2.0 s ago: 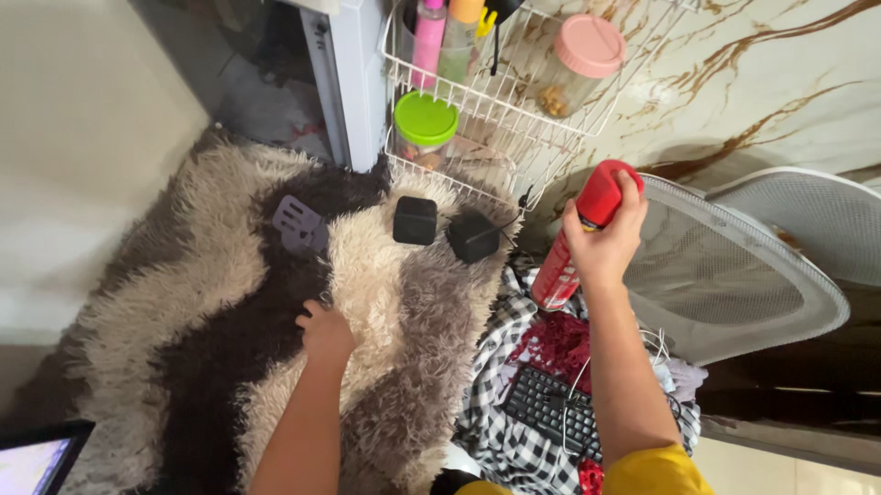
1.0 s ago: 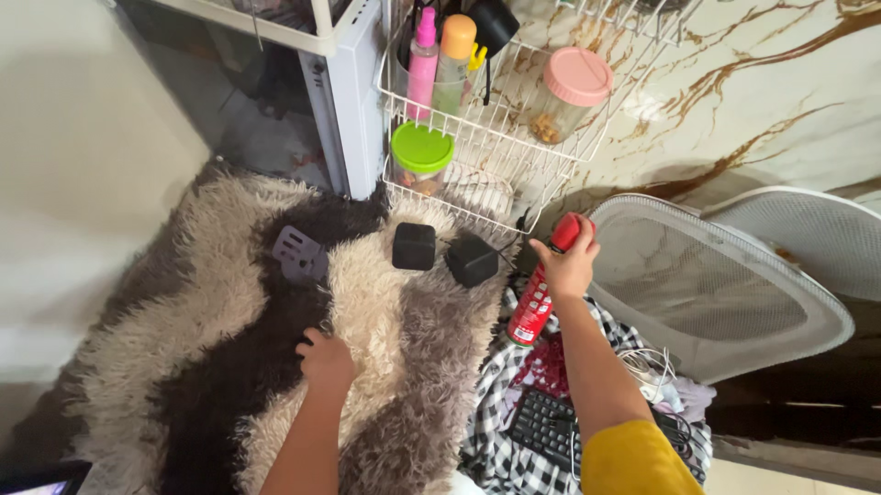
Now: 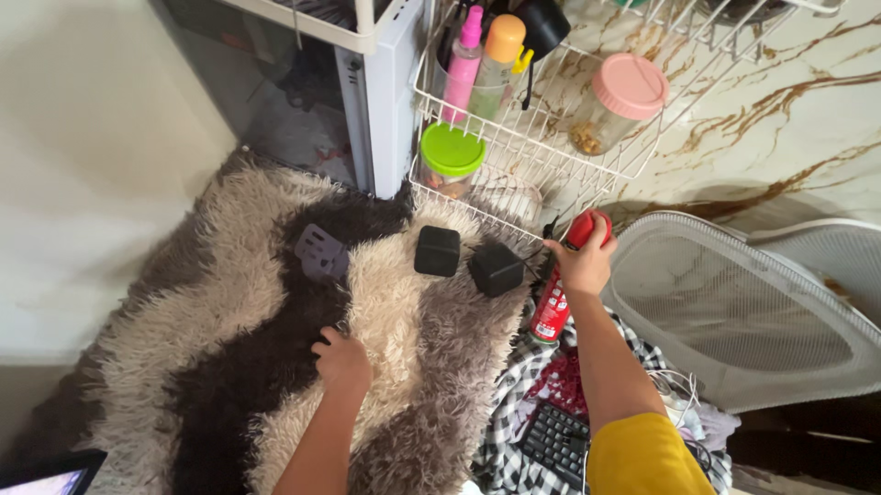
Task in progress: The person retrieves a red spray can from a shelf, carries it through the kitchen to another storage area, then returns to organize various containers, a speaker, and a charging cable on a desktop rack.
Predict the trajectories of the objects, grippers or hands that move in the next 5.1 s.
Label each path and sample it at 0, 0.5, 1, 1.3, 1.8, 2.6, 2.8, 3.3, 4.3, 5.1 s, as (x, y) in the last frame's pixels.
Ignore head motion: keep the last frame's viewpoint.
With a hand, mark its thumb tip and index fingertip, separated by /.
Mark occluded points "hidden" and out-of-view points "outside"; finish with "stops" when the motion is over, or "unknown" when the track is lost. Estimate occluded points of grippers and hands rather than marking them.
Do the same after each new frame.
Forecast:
red spray can: (563, 283) (563, 286) (454, 277) (433, 257) (431, 257) (434, 245) (446, 261) (514, 311) (316, 322) (249, 249)
left hand: (357, 364)/(341, 349) (362, 363)/(341, 345) (362, 358)/(345, 344) (370, 373)/(346, 348) (365, 363)/(349, 347) (365, 365)/(347, 346) (361, 359)/(346, 344) (403, 369)/(369, 322) (301, 365)/(249, 356) (274, 464)/(234, 406)
right hand: (544, 244)/(600, 217) (555, 242)/(605, 216) (436, 214)/(466, 172) (412, 187)/(451, 152) (414, 195)/(449, 155) (427, 187)/(469, 146) (440, 203)/(486, 161) (505, 252)/(555, 209) (272, 255)/(296, 196) (196, 174)/(221, 123)

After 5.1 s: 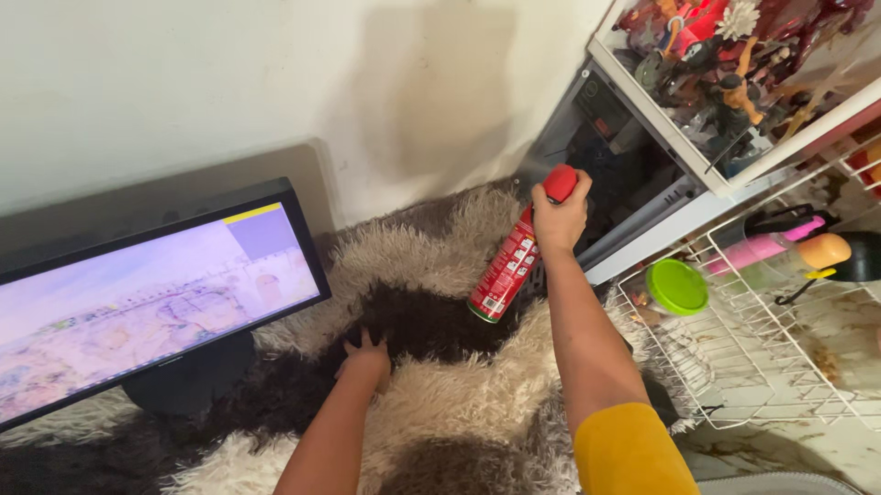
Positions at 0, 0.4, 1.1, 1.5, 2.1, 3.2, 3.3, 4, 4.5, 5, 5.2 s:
red spray can: (519, 249) (510, 268) (513, 319) (658, 448) outside outside outside outside (521, 455) (427, 493) outside
left hand: (384, 395)/(386, 333) (383, 397)/(388, 334) (392, 377)/(389, 327) (417, 386)/(419, 336) outside unknown
right hand: (537, 186)/(576, 170) (527, 205)/(567, 187) (514, 252)/(560, 220) (686, 386)/(773, 376) outside outside outside (464, 494)/(492, 491) (569, 460)/(593, 464) (449, 459)/(472, 448) (417, 485)/(443, 470)

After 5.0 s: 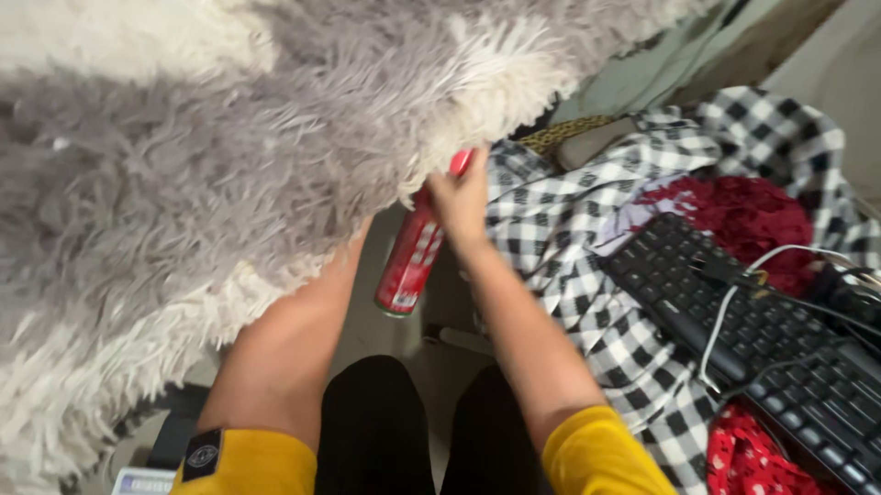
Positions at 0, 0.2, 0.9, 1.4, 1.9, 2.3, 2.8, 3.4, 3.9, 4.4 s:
red spray can: (423, 237) (413, 297) (430, 324) (427, 308) (427, 304) (369, 340) (373, 340) (380, 350) (426, 352) (484, 279)
right hand: (439, 169)/(467, 140) (407, 245)/(438, 215) (431, 271)/(448, 272) (429, 262)/(445, 269) (425, 257)/(438, 265) (329, 324)/(326, 280) (334, 318)/(334, 275) (343, 317)/(348, 280) (412, 328)/(431, 293) (467, 282)/(552, 226)

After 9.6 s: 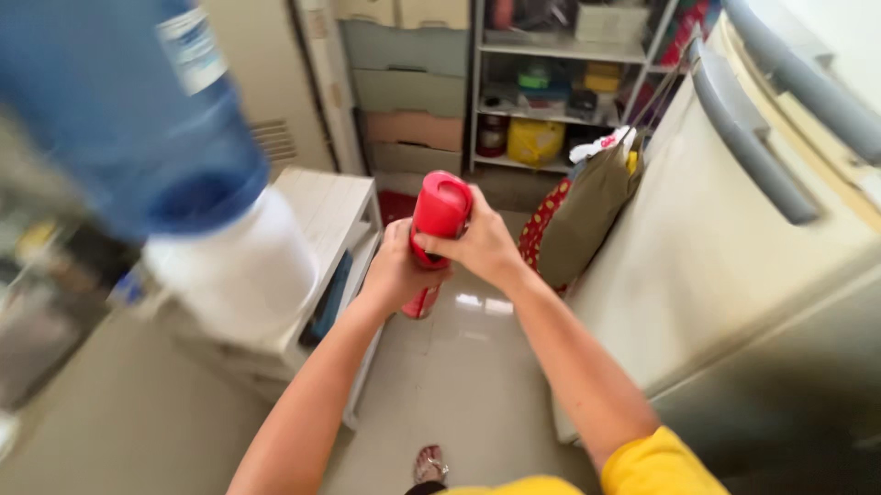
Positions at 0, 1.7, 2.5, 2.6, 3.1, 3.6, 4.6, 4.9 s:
red spray can: (432, 245) hidden outside outside outside hidden hidden hidden
left hand: (450, 275)/(427, 220) outside outside outside outside unknown
right hand: (416, 241)/(444, 187) outside outside outside outside outside (537, 254)/(541, 259) outside

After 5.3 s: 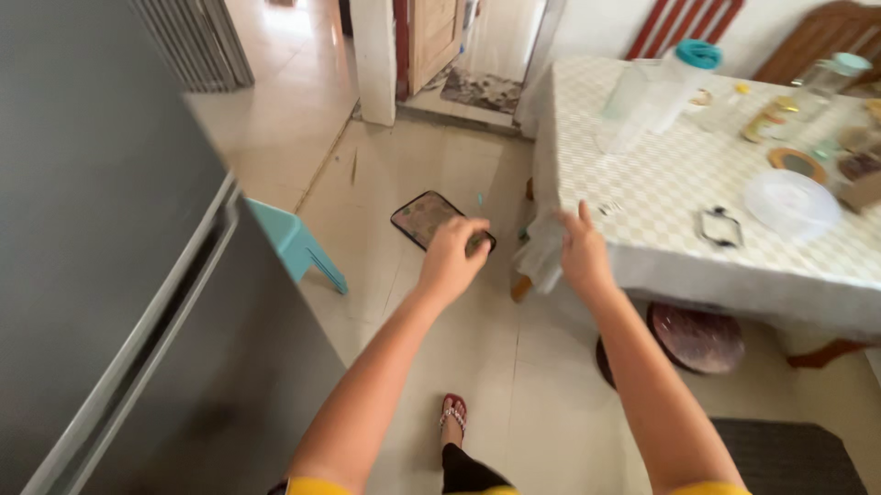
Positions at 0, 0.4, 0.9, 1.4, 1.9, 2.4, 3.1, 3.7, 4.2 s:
left hand: (485, 244)/(481, 225) (348, 85)/(340, 90) outside outside outside outside outside outside outside
right hand: (571, 237)/(557, 214) (362, 84)/(361, 84) outside outside outside outside outside outside outside

